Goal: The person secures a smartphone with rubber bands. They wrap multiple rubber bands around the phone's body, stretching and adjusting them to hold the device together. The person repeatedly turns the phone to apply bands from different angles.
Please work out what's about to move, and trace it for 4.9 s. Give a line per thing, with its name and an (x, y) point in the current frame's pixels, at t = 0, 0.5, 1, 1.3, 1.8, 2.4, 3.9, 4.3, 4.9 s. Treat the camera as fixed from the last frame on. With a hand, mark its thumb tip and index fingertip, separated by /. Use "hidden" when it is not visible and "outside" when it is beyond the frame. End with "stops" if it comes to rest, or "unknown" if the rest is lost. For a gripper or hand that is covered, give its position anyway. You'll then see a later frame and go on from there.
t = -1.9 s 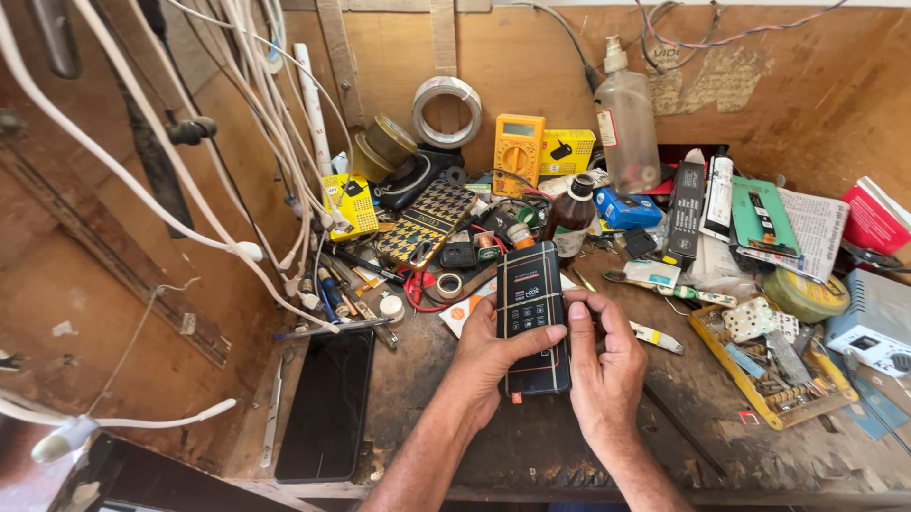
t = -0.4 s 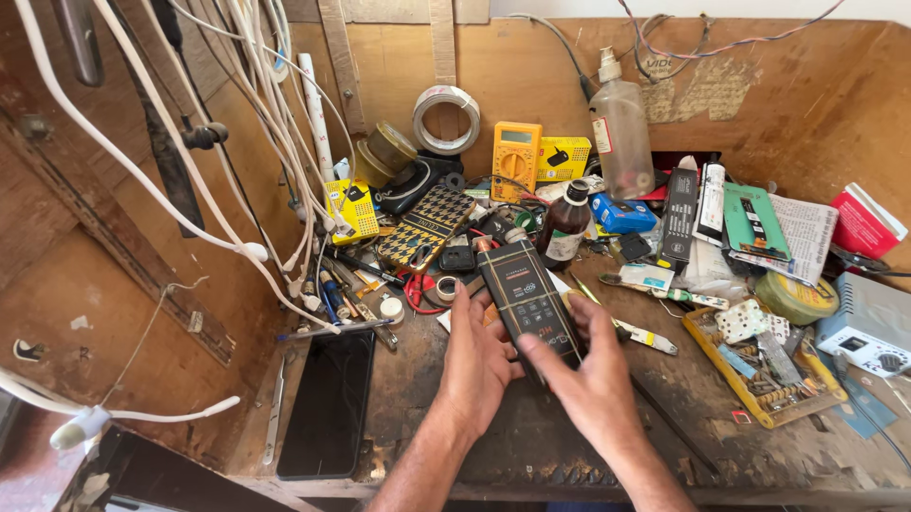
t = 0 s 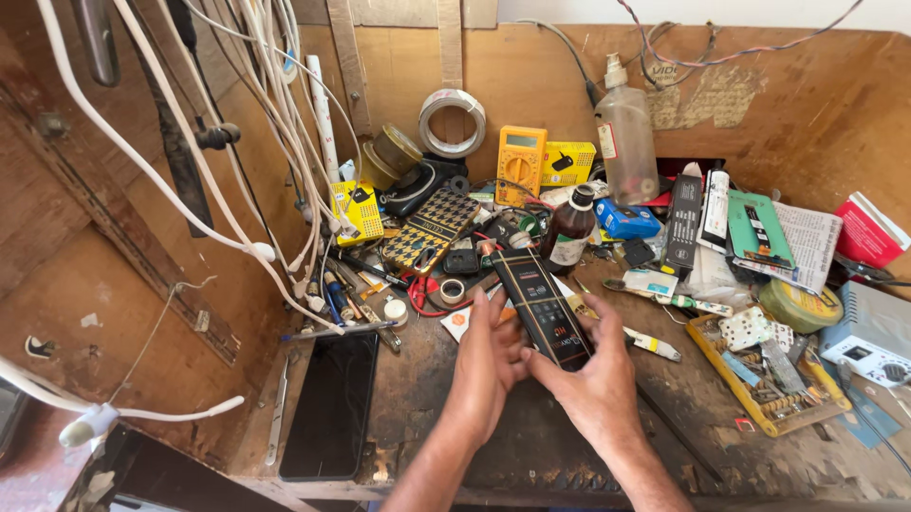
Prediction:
black smartphone with printed screen film: (542, 310) (553, 306) (553, 308) (551, 311) (545, 310) (552, 310) (520, 342) (515, 352) (511, 359)
left hand: (479, 292)/(516, 285) (511, 316)/(489, 270) (512, 317)/(488, 274) (509, 319)/(481, 283) (498, 320)/(470, 287) (468, 298)/(464, 281) (422, 326)/(482, 319) (422, 343)/(479, 336) (406, 303)/(461, 329)
right hand: (528, 353)/(588, 296) (539, 346)/(601, 301) (541, 348)/(599, 307) (535, 349)/(607, 299) (531, 355)/(604, 299) (540, 358)/(614, 291) (607, 328)/(579, 332) (592, 330)/(576, 336) (598, 326)/(575, 321)

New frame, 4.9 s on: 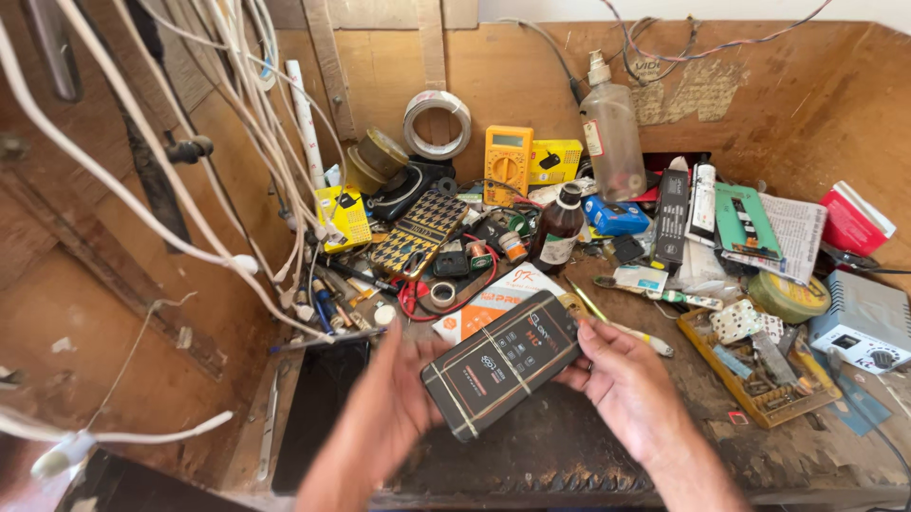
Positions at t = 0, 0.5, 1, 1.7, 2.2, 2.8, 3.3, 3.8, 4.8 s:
black smartphone with printed screen film: (503, 364) (488, 338) (478, 324) (481, 339) (481, 349) (472, 346) (488, 362) (502, 379) (526, 358)
thin yellow rubber band: hidden hidden (576, 309) (564, 306) (535, 319) (551, 339) (571, 349) (574, 369) (577, 337)
left hand: (393, 314)/(451, 337) (459, 250)/(538, 275) (456, 243)/(523, 278) (466, 248)/(525, 278) (471, 259)/(530, 296) (507, 309)/(527, 308) (538, 334)/(551, 341) (563, 380)/(553, 382) (576, 366)/(586, 349)
right hand: (587, 328)/(564, 323) (576, 277)/(558, 278) (587, 320)/(586, 309) (572, 313)/(574, 308) (550, 317)/(549, 314) (576, 337)/(571, 336) (626, 266)/(612, 274) (580, 309)/(540, 296) (626, 313)/(624, 335)

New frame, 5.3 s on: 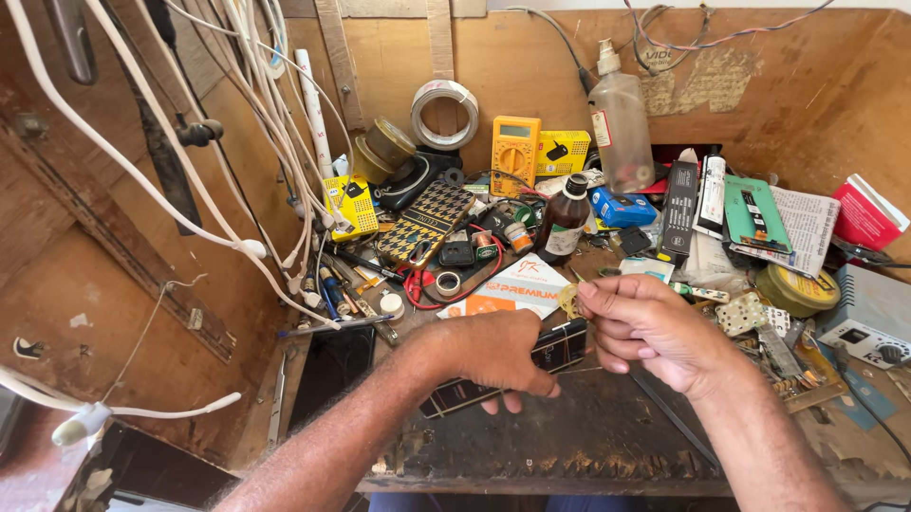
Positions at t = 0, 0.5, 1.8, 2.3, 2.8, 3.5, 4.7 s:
black smartphone with printed screen film: (504, 368) (497, 361) (503, 373) (505, 369) (517, 342) (512, 317) (522, 333)
thin yellow rubber band: (567, 341) (558, 313) (534, 310) (520, 299) (515, 276) (497, 262) (516, 269)
left hand: (555, 397)/(536, 381) (558, 386)/(556, 374) (544, 347)/(566, 340) (491, 271)/(558, 310) (460, 257)/(555, 285) (447, 253)/(544, 275) (469, 252)/(559, 283)
right hand: (587, 286)/(590, 314) (563, 339)/(564, 341) (584, 337)/(584, 331) (595, 331)/(589, 317) (522, 377)/(531, 332) (492, 392)/(563, 292) (556, 328)/(546, 319)

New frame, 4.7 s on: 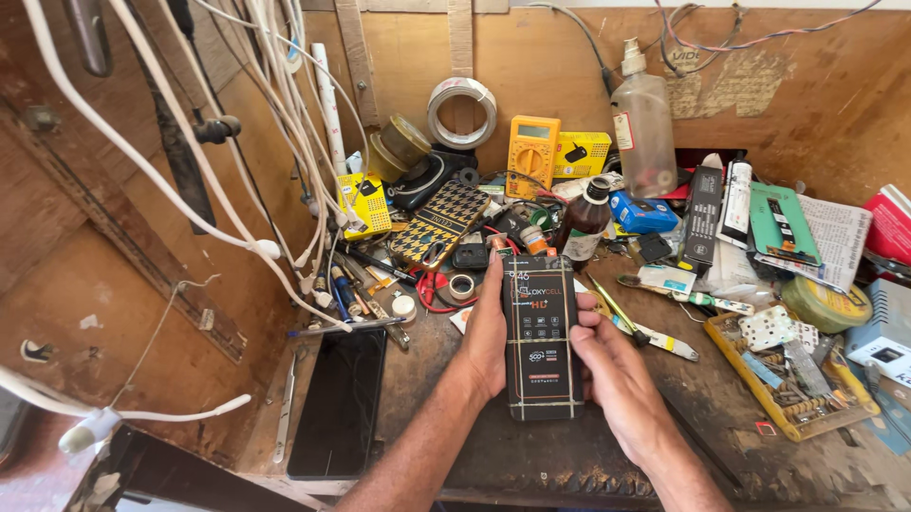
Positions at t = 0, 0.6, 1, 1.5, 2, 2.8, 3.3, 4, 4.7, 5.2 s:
left hand: (489, 253)/(581, 288) (488, 253)/(577, 287) (480, 251)/(576, 288) (467, 257)/(560, 276) (471, 261)/(558, 274) (467, 261)/(552, 273) (470, 258)/(558, 279) (473, 275)/(497, 247) (475, 279)/(518, 278) (469, 278)/(545, 279)
right hand: (577, 334)/(565, 324) (576, 333)/(559, 323) (587, 335)/(564, 316) (532, 364)/(572, 318) (535, 368)/(569, 318) (570, 349)/(564, 327) (501, 397)/(569, 299) (521, 389)/(593, 300) (514, 385)/(596, 295) (600, 303)/(598, 284)

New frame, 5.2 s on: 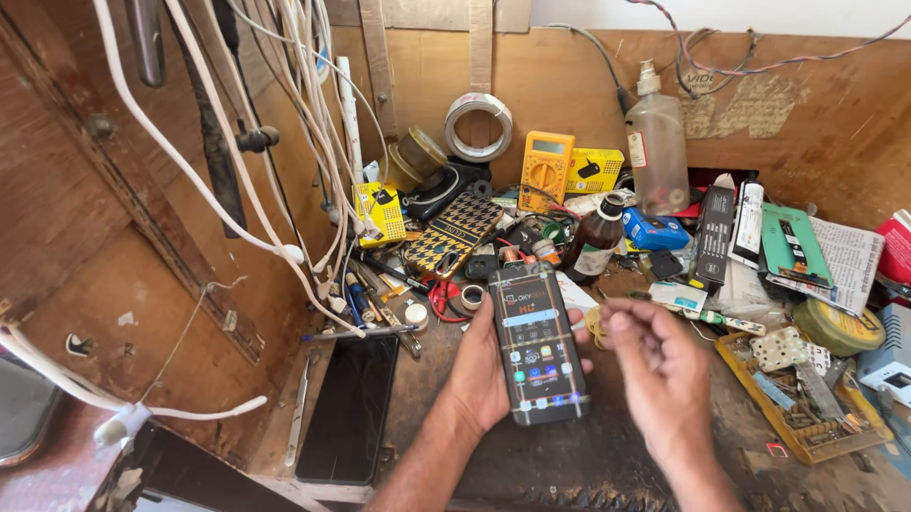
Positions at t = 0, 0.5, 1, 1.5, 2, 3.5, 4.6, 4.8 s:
black smartphone with printed screen film: (538, 343) (553, 373) (556, 376) (554, 380) (546, 369) (541, 349) (532, 336) (534, 337)
thin yellow rubber band: hidden (560, 303) (563, 306) (563, 310) (552, 300) (531, 285) (519, 277) (521, 277)
left hand: (481, 293)/(557, 296) (514, 302)/(591, 320) (519, 306)/(594, 325) (518, 307)/(592, 328) (512, 305)/(582, 324) (487, 292)/(569, 314) (486, 287)/(551, 284) (489, 289)/(548, 282)
right hand: (612, 322)/(610, 303) (602, 308)/(600, 287) (607, 311)/(603, 296) (608, 316)/(603, 299) (624, 322)/(617, 305) (593, 342)/(581, 325) (592, 345)/(581, 330) (582, 351)/(576, 330)

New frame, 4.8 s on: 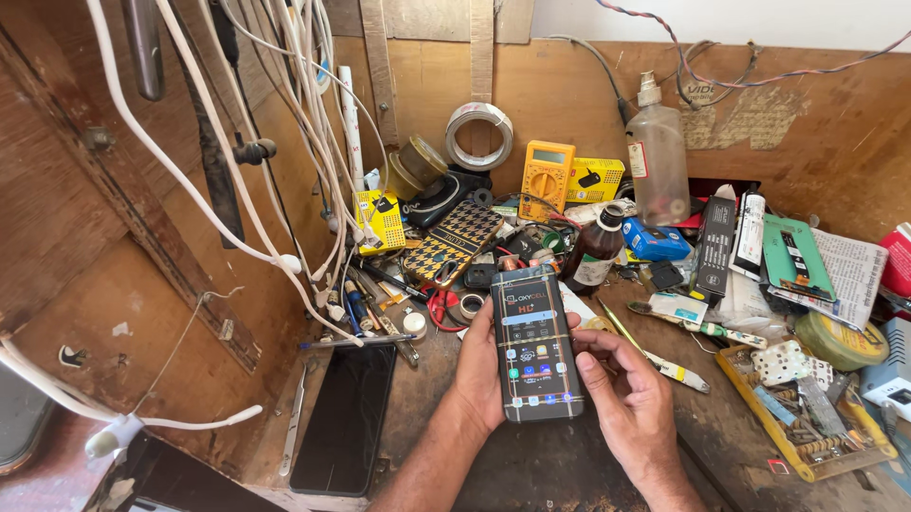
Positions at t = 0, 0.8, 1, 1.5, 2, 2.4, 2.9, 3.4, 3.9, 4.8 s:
black smartphone with printed screen film: (535, 343) (536, 345) (549, 363) (560, 377) (558, 374) (577, 356) (578, 363) (579, 362) (566, 360) (544, 324)
thin yellow rubber band: (522, 282) (529, 284) (560, 296) (579, 311) (589, 313) (618, 302) (616, 310) (618, 310) (581, 294) (532, 264)
left hand: (491, 293)/(549, 287) (496, 292)/(558, 298) (523, 296)/(575, 317) (536, 311)/(576, 333) (532, 293)/(572, 311) (502, 300)/(519, 273) (511, 306)/(521, 281) (515, 308)/(524, 287) (515, 304)/(562, 322) (500, 305)/(523, 291)
right hand: (583, 358)/(578, 336) (587, 353)/(581, 341) (637, 307)/(597, 302) (619, 270)/(559, 276) (616, 277)/(574, 279) (652, 275)/(611, 274) (651, 281)/(607, 283) (656, 278)/(606, 281) (619, 252)/(569, 265) (590, 340)/(588, 322)

